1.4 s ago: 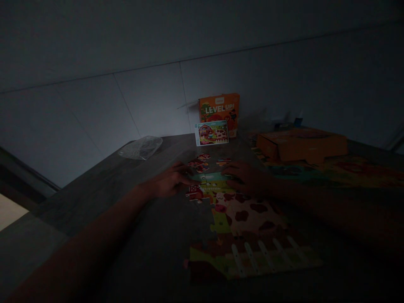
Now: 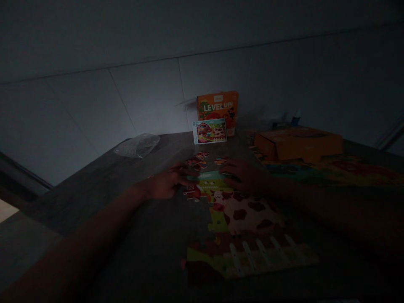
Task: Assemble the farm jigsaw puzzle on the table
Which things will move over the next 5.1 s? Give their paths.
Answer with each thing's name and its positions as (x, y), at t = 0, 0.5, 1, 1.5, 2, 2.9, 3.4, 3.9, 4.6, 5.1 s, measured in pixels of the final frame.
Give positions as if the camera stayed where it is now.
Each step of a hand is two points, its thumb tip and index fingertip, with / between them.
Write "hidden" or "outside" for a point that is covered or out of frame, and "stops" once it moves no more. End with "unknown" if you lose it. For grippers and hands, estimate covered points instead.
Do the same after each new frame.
left hand: (183, 185)/(201, 190) (188, 199)/(198, 192) (191, 190)/(201, 186) (190, 191)/(194, 176) (191, 191)/(195, 179) (193, 190)/(199, 184) (195, 192)/(200, 184) (174, 172)/(176, 166) (162, 192)/(160, 180) (168, 175)/(169, 168)
right hand: (226, 181)/(219, 174) (225, 181)/(219, 174) (228, 176)/(222, 170) (237, 163)/(231, 156) (236, 164)/(232, 159) unknown

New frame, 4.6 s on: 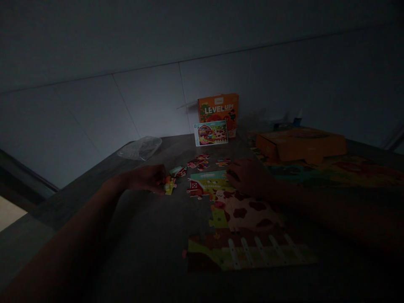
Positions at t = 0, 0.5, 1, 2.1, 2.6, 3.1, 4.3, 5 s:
puzzle piece with farmer's face: (164, 180) (165, 175) (206, 189) (203, 186) (208, 188) (207, 189) (204, 196) (199, 206)
left hand: (164, 194)/(163, 181) (171, 177)/(171, 170) (207, 195)/(211, 185) (196, 189)/(201, 187) (200, 192)/(202, 187) (198, 192)/(197, 191) (198, 194)/(201, 191) (195, 209)/(197, 200)
right hand: (228, 174)/(229, 173) (229, 174)/(228, 172) (220, 192)/(212, 189) (221, 188)/(221, 188) (221, 189)/(225, 189) (220, 189)/(224, 188) (218, 196)/(220, 196) (219, 203)/(220, 202)

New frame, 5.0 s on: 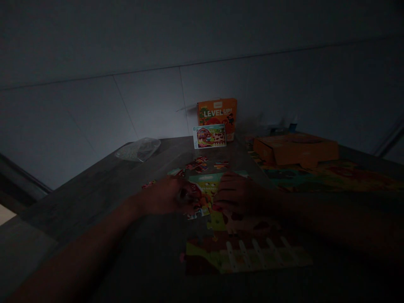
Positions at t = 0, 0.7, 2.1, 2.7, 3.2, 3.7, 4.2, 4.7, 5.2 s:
left hand: (193, 211)/(195, 203) (193, 217)/(199, 207) (194, 214)/(195, 208) (195, 214)/(195, 209) (195, 213)/(196, 209) (197, 214)/(203, 212) (201, 213)/(207, 212) (191, 207)/(194, 213) (193, 210)/(204, 213)
right hand: (217, 205)/(218, 204) (218, 207)/(217, 207) (219, 209)/(218, 208) (219, 209)/(219, 209) (219, 209)/(218, 208) (219, 207)/(217, 207) (217, 206)/(209, 204) (219, 196)/(217, 199) (222, 197)/(208, 192)

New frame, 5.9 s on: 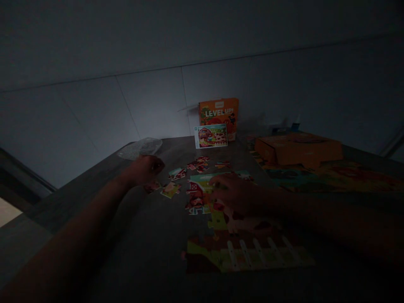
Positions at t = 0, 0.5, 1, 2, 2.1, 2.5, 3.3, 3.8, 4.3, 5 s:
pink and green puzzle piece: (153, 187) (154, 188) (152, 185) (158, 194) stops
pale blue sky puzzle piece with red roof edge: (176, 173) (176, 173) (176, 173) (177, 173) (177, 172) (180, 167) (211, 190) (210, 190) (206, 194) (206, 194)
right hand: (228, 204)/(212, 198) (223, 198)/(212, 195) (224, 198)/(212, 199) (231, 169)/(222, 169) (232, 169)/(223, 168) (230, 176)/(225, 168) (217, 203)/(210, 181) (216, 203)/(211, 184) (218, 198)/(212, 194) (219, 197)/(213, 194)

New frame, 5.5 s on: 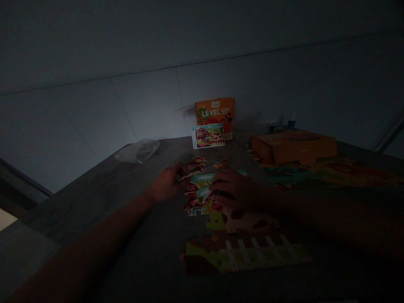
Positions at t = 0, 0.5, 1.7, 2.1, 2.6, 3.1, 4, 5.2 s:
assembled farm puzzle section with cow and fence: (239, 223) (239, 223) (239, 223) (239, 223) (239, 223) (239, 223) (239, 223) (247, 217)
yellow-green puzzle piece with blue overalls: hidden hidden hidden hidden (172, 186) (194, 198) (200, 197) (198, 195)
red barn roof puzzle piece: (187, 173) (207, 186) (202, 182) (200, 187) (200, 187) hidden hidden hidden
left hand: (188, 178)/(186, 175) (202, 184)/(201, 192) (198, 179)/(197, 177) (187, 188)/(188, 175) (171, 188)/(178, 188) (197, 204)/(215, 198) (203, 200)/(209, 196) (192, 193)/(190, 199)
right hand: (217, 197)/(212, 194) (218, 195)/(214, 196) (218, 190)/(216, 193) (228, 175)/(231, 173) (224, 183)/(232, 176) (224, 180)/(230, 172) (219, 176)/(223, 174) (225, 233)/(228, 233)

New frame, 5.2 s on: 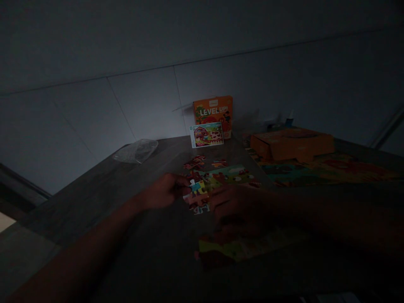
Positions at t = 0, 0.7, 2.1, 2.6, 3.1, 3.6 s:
yellow-green puzzle piece with blue overalls: (197, 194) (206, 214) (207, 221) stops
left hand: (190, 191)/(189, 198) (199, 209)/(191, 219) (197, 226)/(195, 227) (196, 221)/(193, 224) (196, 220)/(194, 222) (196, 222)/(193, 221)
right hand: (223, 231)/(226, 230) (218, 214)/(206, 207) (221, 218)/(216, 217) (219, 216)/(214, 215) (218, 216)/(216, 216) (218, 217)/(217, 219)

